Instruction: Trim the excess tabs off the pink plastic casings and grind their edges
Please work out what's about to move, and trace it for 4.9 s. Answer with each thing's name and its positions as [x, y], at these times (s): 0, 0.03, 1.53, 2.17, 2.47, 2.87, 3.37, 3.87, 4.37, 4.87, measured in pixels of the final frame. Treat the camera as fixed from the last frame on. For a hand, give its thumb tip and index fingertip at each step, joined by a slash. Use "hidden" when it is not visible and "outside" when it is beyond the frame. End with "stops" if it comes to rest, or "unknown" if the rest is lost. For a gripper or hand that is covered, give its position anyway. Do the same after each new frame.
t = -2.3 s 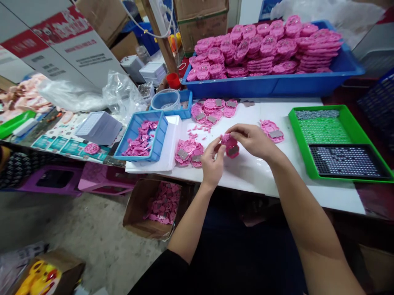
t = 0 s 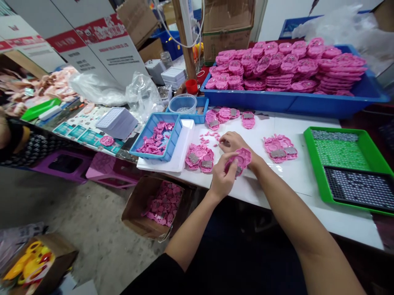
small pink plastic piece: hidden hidden hidden hidden hidden hidden [246, 140] [242, 148] [239, 150] [238, 154]
right hand: [219, 144]/[220, 145] [219, 145]/[220, 146] [231, 152]/[237, 155] [222, 135]/[228, 139] [170, 129]/[168, 129] [164, 124]/[157, 126] [244, 139]/[242, 135] [240, 149]/[242, 148] [242, 152]/[236, 149] [242, 154]/[240, 155]

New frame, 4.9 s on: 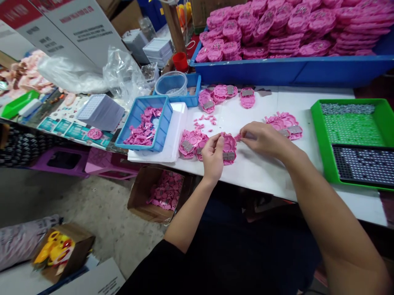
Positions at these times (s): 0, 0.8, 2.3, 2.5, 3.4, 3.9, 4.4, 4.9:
small pink plastic piece: [238, 137] [225, 138] [226, 137] [228, 137] [226, 138] [228, 141] stops
left hand: [222, 136]/[223, 134] [220, 136]/[223, 134] [225, 140]/[227, 135] [226, 141]/[227, 136] [223, 141]/[223, 136] [230, 144]/[227, 138] [230, 146]/[227, 139] [229, 147]/[229, 142]
right hand: [242, 138]/[241, 138] [233, 143]/[228, 139] [231, 141]/[227, 133] [231, 141]/[226, 136] [237, 142]/[228, 137] [236, 145]/[232, 144] [237, 148]/[231, 144] [236, 147]/[232, 147]

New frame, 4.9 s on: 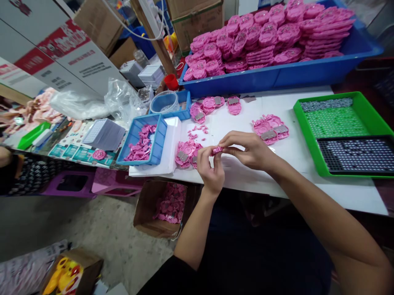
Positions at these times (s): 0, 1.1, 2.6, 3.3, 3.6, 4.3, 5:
pink plastic casing with grey plate: [217, 152] [225, 153] [229, 154] [221, 151] [218, 150] stops
left hand: [217, 153]/[217, 148] [216, 149]/[211, 139] [217, 145]/[215, 140] [215, 151]/[212, 144] [216, 154]/[210, 148] [213, 150]/[209, 146] [214, 154]/[214, 151]
right hand: [222, 152]/[219, 152] [222, 147]/[217, 146] [225, 150]/[215, 144] [221, 148]/[211, 141] [220, 148]/[212, 145] [220, 147]/[213, 143] [218, 149]/[214, 147]

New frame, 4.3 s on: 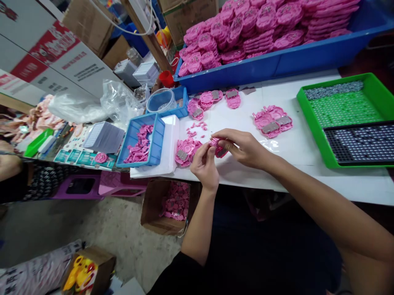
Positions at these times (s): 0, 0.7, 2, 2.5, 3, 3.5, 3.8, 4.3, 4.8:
left hand: [212, 146]/[208, 143] [214, 150]/[214, 147] [212, 144]/[210, 143] [210, 142]/[213, 145] [210, 142]/[213, 145] [212, 145]/[211, 144] [213, 149]/[213, 147] [217, 152]/[217, 148] [216, 151]/[215, 149]
right hand: [219, 143]/[212, 140] [217, 145]/[213, 143] [226, 145]/[211, 143] [223, 146]/[212, 139] [223, 145]/[213, 138] [223, 145]/[212, 138] [220, 145]/[207, 139] [219, 147]/[210, 144] [224, 151]/[215, 149]

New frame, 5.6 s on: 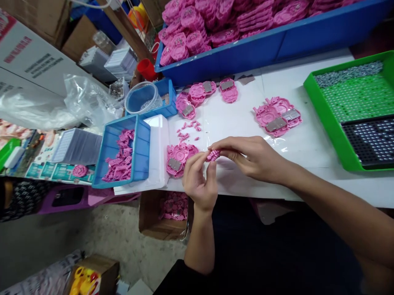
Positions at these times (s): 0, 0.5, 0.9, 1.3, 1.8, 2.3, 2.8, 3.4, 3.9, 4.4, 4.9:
pink plastic casing with grey plate: [214, 156] [216, 160] [219, 160] [220, 160] [223, 160] [228, 169] stops
small pink plastic piece: [213, 154] [207, 147] [209, 148] [227, 125] [228, 123] [229, 124] [223, 136] [220, 147] [219, 150] [223, 141] [222, 140]
left hand: [212, 161]/[209, 152] [205, 150]/[202, 149] [209, 150]/[205, 149] [214, 149]/[211, 149] [215, 149]/[214, 149] [226, 150]/[221, 145] [221, 147]/[223, 139] [220, 149]/[224, 149] [215, 148]/[219, 153] [217, 151]/[224, 138] [216, 155]/[232, 137]
right hand: [220, 154]/[211, 151] [223, 155]/[207, 149] [221, 149]/[210, 144] [231, 120]/[228, 129] [233, 123]/[232, 132] [233, 126]/[231, 128] [228, 139]/[226, 134] [225, 156]/[224, 148] [222, 158]/[224, 153] [229, 148]/[230, 144] [229, 147]/[229, 143]

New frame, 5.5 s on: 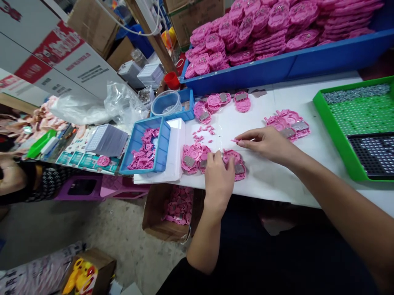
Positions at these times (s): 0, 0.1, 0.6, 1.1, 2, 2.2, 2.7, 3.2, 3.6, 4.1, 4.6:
pink plastic casing with grey plate: [236, 165] [235, 165] [236, 167] [238, 168] [238, 169] [237, 169] [235, 163] [236, 150] [239, 150] [240, 164] [247, 154]
small pink plastic piece: [236, 141] [236, 144] [230, 153] [230, 154] [229, 153] [230, 152] [229, 146] [231, 146] [233, 148] [231, 149] [242, 141]
left hand: [232, 156]/[225, 152] [233, 156]/[226, 154] [229, 156]/[227, 152] [230, 157]/[229, 154] [227, 157]/[231, 154] [228, 155]/[230, 154] [230, 147]/[223, 146] [228, 152]/[226, 148] [229, 153]/[230, 148] [227, 151]/[225, 149] [232, 150]/[225, 146]
right hand: [235, 142]/[235, 140] [235, 144]/[235, 142] [236, 153]/[234, 152] [235, 154]/[236, 155] [234, 154]/[238, 160] [234, 154]/[237, 161] [236, 152]/[231, 156] [238, 152]/[233, 146] [239, 152]/[228, 150] [237, 146]/[231, 148] [245, 140]/[239, 139]

